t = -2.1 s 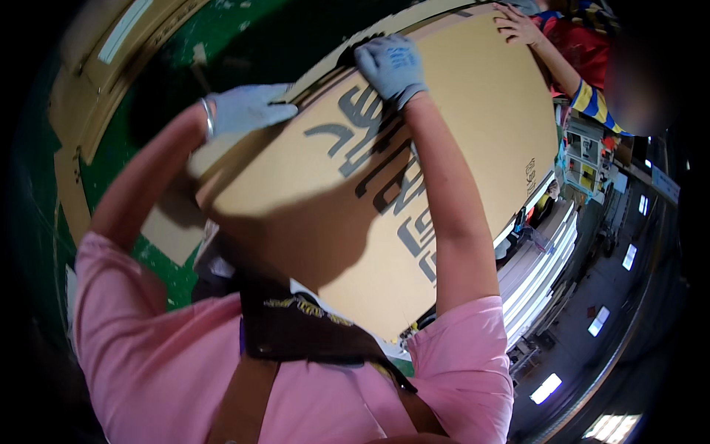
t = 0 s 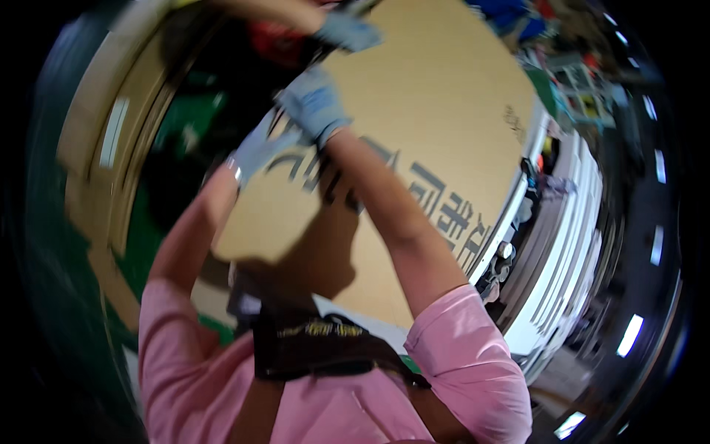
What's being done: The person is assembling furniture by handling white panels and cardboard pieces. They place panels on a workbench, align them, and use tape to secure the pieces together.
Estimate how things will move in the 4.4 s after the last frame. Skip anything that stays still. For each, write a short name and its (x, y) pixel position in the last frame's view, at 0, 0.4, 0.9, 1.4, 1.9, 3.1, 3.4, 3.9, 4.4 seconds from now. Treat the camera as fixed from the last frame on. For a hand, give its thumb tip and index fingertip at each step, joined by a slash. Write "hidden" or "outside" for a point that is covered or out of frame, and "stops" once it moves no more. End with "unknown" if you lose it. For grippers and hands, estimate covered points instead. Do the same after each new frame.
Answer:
large printed cardboard wrap: (383, 161) (380, 201) (385, 193) (386, 168) (391, 178) (399, 178) stops
black tape dispenser with yellow roll: hidden (462, 310) (462, 310) (462, 310) (462, 310) (470, 259) (464, 249) (448, 345) (469, 376)
loose grey work glove: hidden hidden (481, 297) (481, 297) (481, 297) (436, 218) (415, 204) (439, 310) (520, 331)
left hand: (295, 138)/(300, 114) (275, 136)/(278, 122) (272, 128)/(264, 102) (270, 121)/(259, 116) (264, 112)/(257, 107) (319, 136)/(309, 111) (327, 149)/(304, 112) (416, 289)/(432, 281) (498, 348)/(500, 328)
right hand: (284, 99)/(293, 100) (288, 196)/(296, 181) (435, 290)/(457, 287) (442, 274)/(458, 273) (439, 271)/(456, 270) (492, 262)/(487, 248) (486, 249)/(475, 235) (464, 344)/(460, 348) (474, 381)/(474, 374)

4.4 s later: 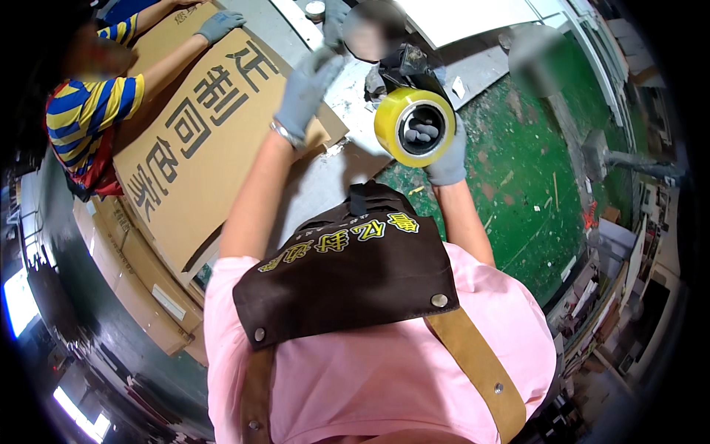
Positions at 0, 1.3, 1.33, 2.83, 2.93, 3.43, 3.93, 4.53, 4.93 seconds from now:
large printed cardboard wrap: (194, 120) (220, 112) (223, 112) (185, 130) (183, 135) (190, 130) stops
black tape dispenser with yellow roll: (414, 117) (165, 108) (172, 108) (182, 107) (182, 107) (176, 124) (256, 37) (280, 46) (275, 50)
left hand: (345, 64)/(334, 52) (155, 187)/(164, 183) (158, 188)/(167, 184) (276, 78)/(242, 70) (271, 82)/(243, 70) (272, 76)/(258, 67) (266, 81)/(264, 69) (267, 65)/(260, 56) (288, 84)/(280, 82)
right hand: (441, 111)/(425, 106) (178, 105)/(162, 106) (184, 104)/(168, 107) (278, 115)/(274, 104) (282, 112)/(277, 106) (169, 128)/(162, 125) (272, 31)/(243, 36) (277, 55)/(274, 56) (282, 57)/(281, 53)

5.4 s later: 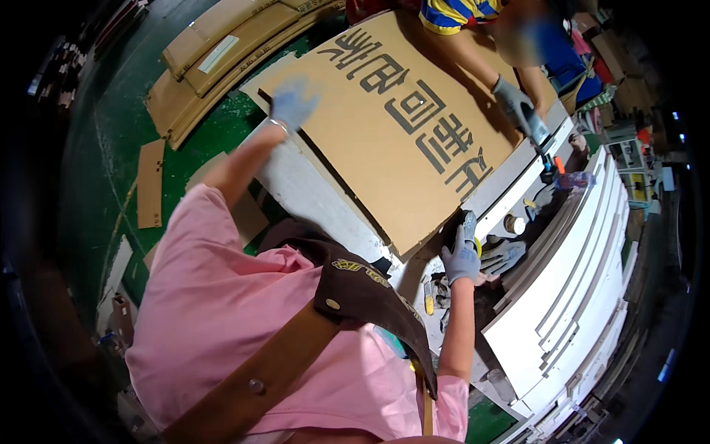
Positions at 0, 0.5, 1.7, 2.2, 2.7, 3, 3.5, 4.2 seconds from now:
large printed cardboard wrap: (416, 105) (418, 95) (410, 98) (413, 99) (415, 101) (413, 96) (409, 93) (418, 101)
black tape dispenser with yellow roll: (464, 236) (461, 217) (461, 217) (461, 217) (467, 240) (483, 237) (345, 48) (292, 41)
left hand: (318, 98)/(307, 79) (285, 62)/(284, 77) (281, 74)/(297, 85) (300, 93)/(302, 79) (288, 82)/(299, 69) (294, 73)/(299, 66) (298, 53)/(310, 56) (309, 66)/(316, 66)
right hand: (447, 249)/(463, 224) (431, 222)/(457, 219) (271, 91)/(290, 94) (326, 105)/(328, 97) (454, 251)/(476, 257) (474, 255)/(496, 244) (385, 45)/(379, 40) (308, 58)/(315, 42)

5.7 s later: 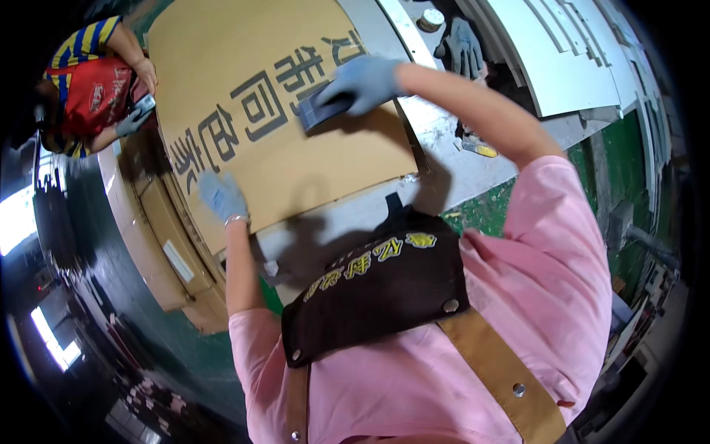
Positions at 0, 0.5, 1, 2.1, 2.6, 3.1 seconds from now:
black tape dispenser with yellow roll: (325, 109) (451, 60) (437, 66) (421, 92) (442, 103) (223, 92)
left hand: (230, 172)/(208, 168) (394, 112)/(346, 90) (379, 113)/(367, 85) (393, 110)/(381, 94) (376, 98)/(364, 90) (235, 75)/(245, 63)
right hand: (351, 110)/(321, 104) (455, 87)/(429, 77) (427, 101)/(406, 89) (407, 101)/(408, 92) (450, 103)/(439, 75) (307, 67)/(267, 48)

